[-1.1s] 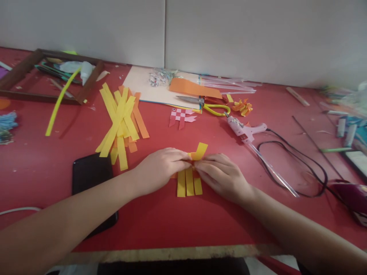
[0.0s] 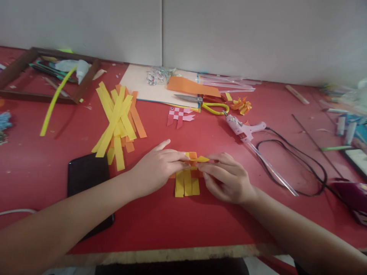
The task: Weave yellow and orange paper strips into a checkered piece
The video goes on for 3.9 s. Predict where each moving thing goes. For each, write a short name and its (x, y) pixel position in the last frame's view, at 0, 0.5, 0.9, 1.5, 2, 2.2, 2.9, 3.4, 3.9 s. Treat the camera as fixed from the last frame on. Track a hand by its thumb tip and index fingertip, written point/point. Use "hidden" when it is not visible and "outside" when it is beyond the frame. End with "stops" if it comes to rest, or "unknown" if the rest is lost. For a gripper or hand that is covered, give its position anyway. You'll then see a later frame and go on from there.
left hand: (175, 163)/(188, 166) (171, 162)/(188, 156) (173, 161)/(187, 161) (185, 182)/(190, 174) (188, 190)/(194, 175) (188, 192)/(196, 176) (186, 208)/(197, 178) (186, 220)/(198, 176) (185, 221)/(197, 177)
right hand: (207, 172)/(198, 170) (202, 165)/(203, 154) (201, 174)/(194, 172) (203, 181)/(199, 176) (207, 173)/(214, 170) (207, 172)/(211, 169) (205, 171)/(204, 172) (206, 171)/(208, 176) (208, 169)/(204, 167)

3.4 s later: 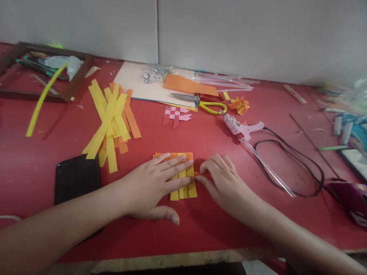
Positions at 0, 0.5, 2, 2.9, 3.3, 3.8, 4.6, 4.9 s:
left hand: (181, 224)/(194, 178) (180, 226)/(193, 178) (168, 169)/(170, 163) (171, 164)/(176, 160) (171, 164)/(176, 160) (170, 163)/(175, 161) (168, 174)/(180, 165) (167, 169)/(180, 164)
right hand: (202, 173)/(204, 177) (204, 171)/(201, 169) (199, 170)/(188, 167) (198, 162)/(189, 159) (199, 164)/(189, 164) (200, 165)/(189, 165) (201, 166)/(189, 165) (202, 170)/(190, 157)

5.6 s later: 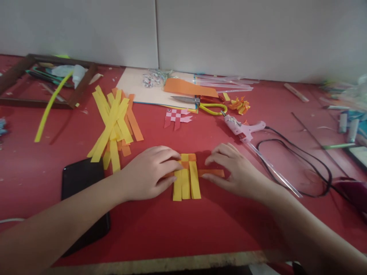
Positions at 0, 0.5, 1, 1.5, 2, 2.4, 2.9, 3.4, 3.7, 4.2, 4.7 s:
left hand: (174, 175)/(181, 169) (179, 180)/(179, 170) (178, 177)/(183, 172) (181, 185)/(181, 177) (180, 184)/(182, 176) (181, 184)/(182, 176) (186, 196)/(182, 178) (188, 186)/(182, 174) (187, 184)/(181, 176) (185, 179)/(182, 176) (192, 197)/(183, 176)
right hand: (205, 173)/(207, 166) (210, 172)/(210, 171) (211, 172)/(213, 170) (207, 173)/(203, 162) (198, 178)/(190, 176) (202, 179)/(192, 178) (204, 176)/(193, 176) (205, 177)/(196, 179) (205, 178)/(197, 180) (205, 182)/(199, 184) (202, 180)/(198, 180)

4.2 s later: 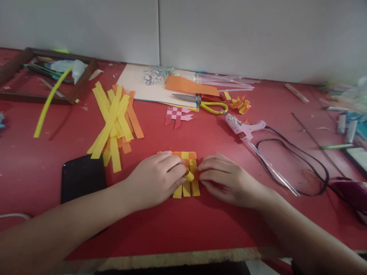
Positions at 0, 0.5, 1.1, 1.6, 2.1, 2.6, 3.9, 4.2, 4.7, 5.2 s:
left hand: (185, 176)/(182, 173) (191, 194)/(183, 174) (183, 178)/(182, 170) (179, 171)/(180, 173) (178, 172)/(178, 174) (176, 172)/(174, 175) (167, 151)/(175, 154) (168, 150)/(176, 155) (181, 169)/(177, 164) (175, 166)/(179, 165)
right hand: (205, 179)/(199, 182) (202, 177)/(198, 178) (200, 177)/(199, 178) (201, 179)/(203, 178) (208, 175)/(204, 172) (204, 176)/(198, 176) (204, 176)/(199, 175) (204, 176)/(199, 175) (204, 177)/(198, 174) (203, 177)/(197, 172)

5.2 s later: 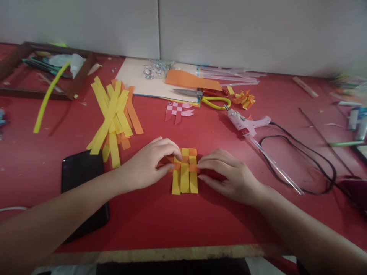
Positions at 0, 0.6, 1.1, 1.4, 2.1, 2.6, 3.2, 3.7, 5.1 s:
left hand: (174, 163)/(178, 162) (178, 163)/(180, 163) (176, 163)/(181, 165) (174, 163)/(180, 165) (174, 164)/(180, 166) (172, 162)/(179, 166) (176, 161)/(181, 163) (179, 167)/(182, 163) (175, 170)/(184, 160)
right hand: (203, 174)/(197, 169) (200, 174)/(193, 170) (198, 174)/(192, 170) (197, 172)/(194, 169) (199, 172)/(195, 163) (200, 172)/(197, 162) (200, 172)/(198, 164) (205, 172)/(201, 162) (200, 172)/(191, 171)

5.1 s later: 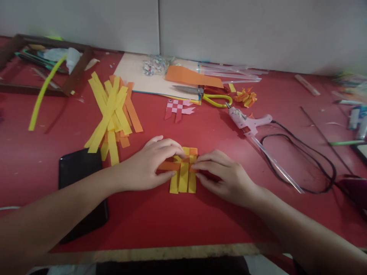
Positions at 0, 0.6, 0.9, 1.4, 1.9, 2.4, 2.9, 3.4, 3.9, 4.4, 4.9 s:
left hand: (176, 169)/(185, 159) (171, 166)/(181, 164) (175, 165)/(181, 164) (175, 164)/(180, 165) (170, 172)/(172, 163) (160, 171)/(174, 164) (156, 168)/(178, 161) (161, 172)/(169, 168) (159, 172)/(164, 171) (160, 171)/(163, 170) (178, 200)/(181, 177)
right hand: (201, 171)/(192, 170) (201, 171)/(193, 170) (200, 171)/(193, 169) (197, 176)/(191, 170) (196, 176)/(191, 175) (196, 174)/(192, 175) (201, 174)/(191, 173) (198, 173)/(183, 168) (196, 181)/(182, 163) (198, 172)/(191, 173) (198, 173)/(192, 173)

